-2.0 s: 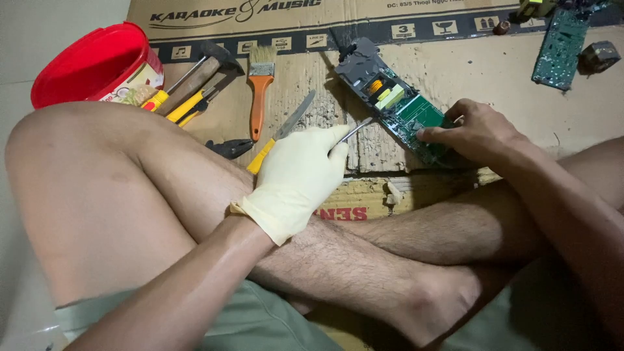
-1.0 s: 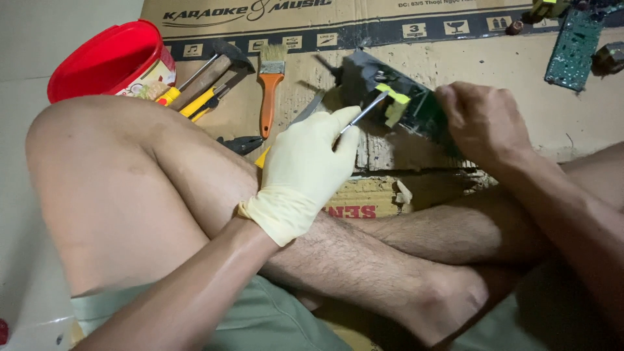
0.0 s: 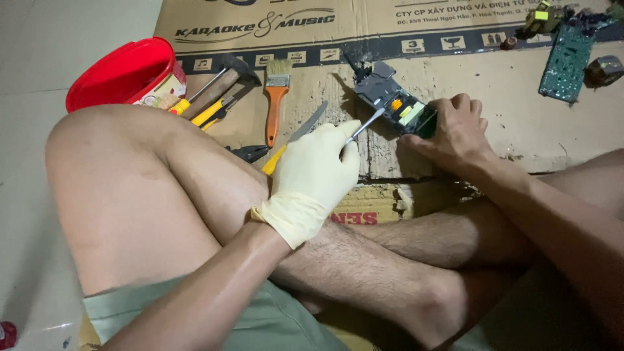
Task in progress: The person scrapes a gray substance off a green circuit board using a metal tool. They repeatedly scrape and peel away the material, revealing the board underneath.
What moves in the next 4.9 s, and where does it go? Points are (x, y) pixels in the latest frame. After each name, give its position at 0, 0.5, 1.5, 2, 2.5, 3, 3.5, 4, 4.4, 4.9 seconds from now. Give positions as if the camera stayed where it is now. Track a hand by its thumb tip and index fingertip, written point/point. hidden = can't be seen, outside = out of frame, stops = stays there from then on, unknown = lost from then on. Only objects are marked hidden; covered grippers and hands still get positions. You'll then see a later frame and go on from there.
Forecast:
green circuit board with gray potting compound: (405, 111) (401, 116) (408, 134) (422, 119) (418, 111) (403, 119) (365, 112) (377, 106) (388, 114) (388, 119)
flathead screwdriver: (357, 133) (362, 137) (352, 97) (348, 81) (355, 106) (327, 113) (334, 114) (341, 121) (367, 135) (375, 130)
left hand: (352, 145)/(362, 126) (358, 146)/(362, 136) (394, 96)/(400, 118) (360, 86)/(343, 103) (355, 127)/(361, 114) (337, 130)/(340, 128) (326, 120)/(334, 124) (331, 128)/(340, 131) (358, 145)/(365, 142) (364, 141)/(367, 141)
right hand: (409, 141)/(436, 109) (408, 144)/(433, 105) (392, 152)/(418, 148) (405, 136)/(427, 125) (407, 130)/(418, 138) (368, 128)/(409, 132) (353, 155)/(395, 92) (376, 141)/(402, 90) (403, 128)/(419, 127) (397, 135)/(417, 137)

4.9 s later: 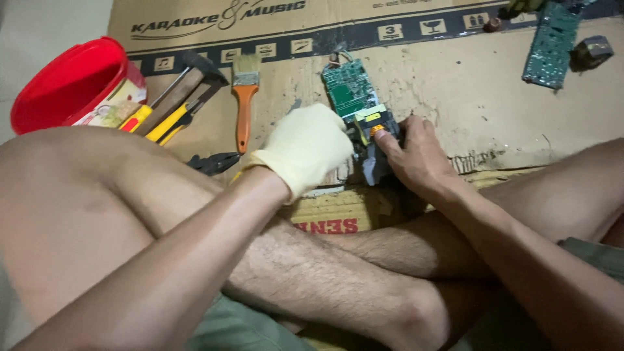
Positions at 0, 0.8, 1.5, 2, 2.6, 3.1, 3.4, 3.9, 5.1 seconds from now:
green circuit board with gray potting compound: (363, 115) (358, 98) (368, 115) (367, 118) (365, 117) (363, 115) (366, 115) stops
left hand: (335, 146)/(340, 144) (370, 117)/(371, 112) (344, 152)/(347, 146) (335, 153)/(341, 157) (352, 153)/(349, 156) (342, 152)/(351, 144) (342, 150)/(353, 139) (345, 149)/(356, 142) (354, 141)/(350, 144)

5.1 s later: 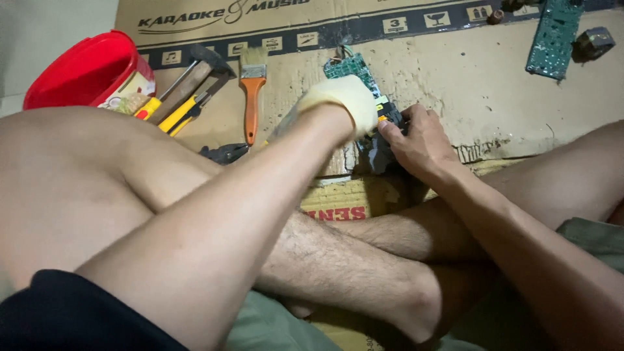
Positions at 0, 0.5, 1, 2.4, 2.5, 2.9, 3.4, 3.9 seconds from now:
green circuit board with gray potting compound: (371, 100) (363, 103) (356, 103) stops
flathead screwdriver: hidden hidden (313, 119) (321, 116) (320, 121) (336, 126) hidden hidden
left hand: (357, 124)/(353, 127) (362, 149)/(363, 156) (308, 128)/(311, 127) (315, 124)/(326, 124) (317, 128)/(328, 123) (329, 128)/(341, 127) (339, 149)/(333, 143) (364, 144)/(363, 158)
right hand: (379, 124)/(403, 116) (379, 120)/(401, 112) (354, 119)/(375, 84) (399, 100)/(406, 89) (398, 103)/(404, 94) (374, 114)/(388, 108) (373, 113)/(391, 106) (369, 118)/(388, 109)

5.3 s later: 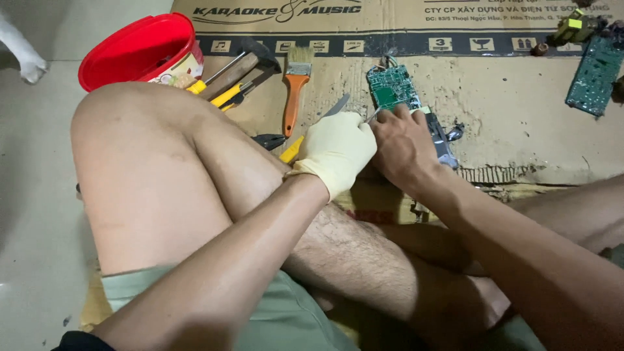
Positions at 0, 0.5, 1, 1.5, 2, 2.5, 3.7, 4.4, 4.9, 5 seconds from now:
green circuit board with gray potting compound: (405, 105) (405, 116) (405, 115) (407, 116) (404, 118) (410, 114) stops
flathead screwdriver: (368, 120) (371, 136) (388, 142) (387, 147) (387, 148) (387, 149) (393, 150) (396, 147) hidden hidden
left hand: (358, 122)/(360, 133) (360, 149)/(376, 153) (384, 152)/(387, 145) (378, 170)/(373, 165) (369, 166)/(362, 163) (373, 168)/(368, 162) (390, 153)/(397, 156) (389, 150)/(399, 151) (390, 156)/(395, 160) (386, 155)/(390, 162)
right hand: (381, 150)/(376, 137) (474, 127)/(497, 112) (421, 141)/(437, 134) (419, 143)/(434, 138) (417, 147)/(434, 136) (418, 145)/(431, 137) (419, 151)/(435, 141) (420, 146)/(433, 138) stops

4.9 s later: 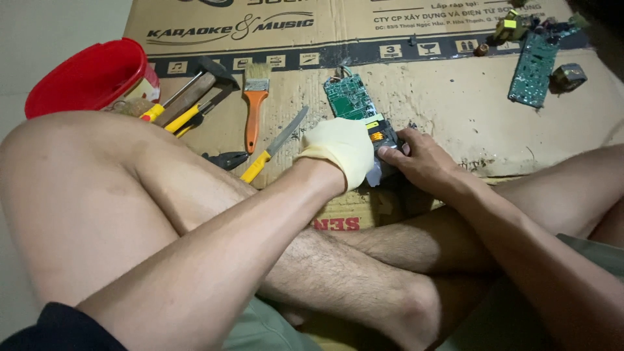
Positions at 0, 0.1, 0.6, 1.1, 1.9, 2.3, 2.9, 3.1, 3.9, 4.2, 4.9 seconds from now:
green circuit board with gray potting compound: (363, 122) (363, 122) (360, 123) (367, 121) (370, 124) (362, 121) (364, 121) (363, 120) (366, 140) (364, 141) (365, 131)
flathead screwdriver: hidden hidden hidden (355, 151) (355, 153) (341, 139) (332, 133) (334, 134) (305, 112) (312, 126) (318, 123)
left hand: (344, 161)/(352, 165) (342, 161)/(348, 167) (342, 156)/(344, 166) (352, 158)/(354, 158) (345, 152)/(349, 163) (333, 141)/(335, 150) (322, 138)/(327, 149) (328, 139)/(332, 145) (295, 119)/(298, 139) (307, 132)/(312, 140) (317, 128)/(318, 133)
right hand: (375, 152)/(391, 138) (377, 150)/(393, 139) (376, 150)/(392, 138) (382, 148)/(398, 136) (385, 149)/(396, 139) (375, 147)/(392, 139) (359, 150)/(394, 139) (357, 156)/(394, 140) (405, 140)/(378, 106) (402, 125)/(421, 125) (361, 114)/(382, 133)

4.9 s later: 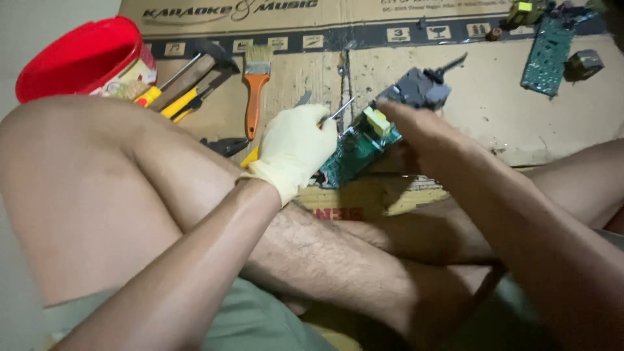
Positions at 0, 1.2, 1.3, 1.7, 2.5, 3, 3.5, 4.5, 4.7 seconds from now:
green circuit board with gray potting compound: (381, 125) (408, 124) (405, 117) (415, 139) (421, 142) (423, 142) (428, 144) (431, 143) (435, 135)
flathead screwdriver: (333, 116) (322, 123) (325, 125) (326, 136) (343, 134) (353, 134) hidden hidden hidden
left hand: (333, 121)/(333, 126) (321, 129)/(324, 136) (323, 131)/(323, 135) (321, 143)/(329, 149) (351, 131)/(360, 127) (364, 152)/(367, 142) (340, 169)/(343, 169) (412, 41)/(406, 50) (366, 120)/(360, 126)
right hand: (379, 106)/(398, 126) (408, 148)/(395, 106) (377, 149)/(388, 98) (378, 165)/(382, 123) (372, 164)/(390, 130) (372, 161)/(390, 131) (377, 165)/(393, 132) (376, 162)/(393, 131) (377, 146)/(397, 122)

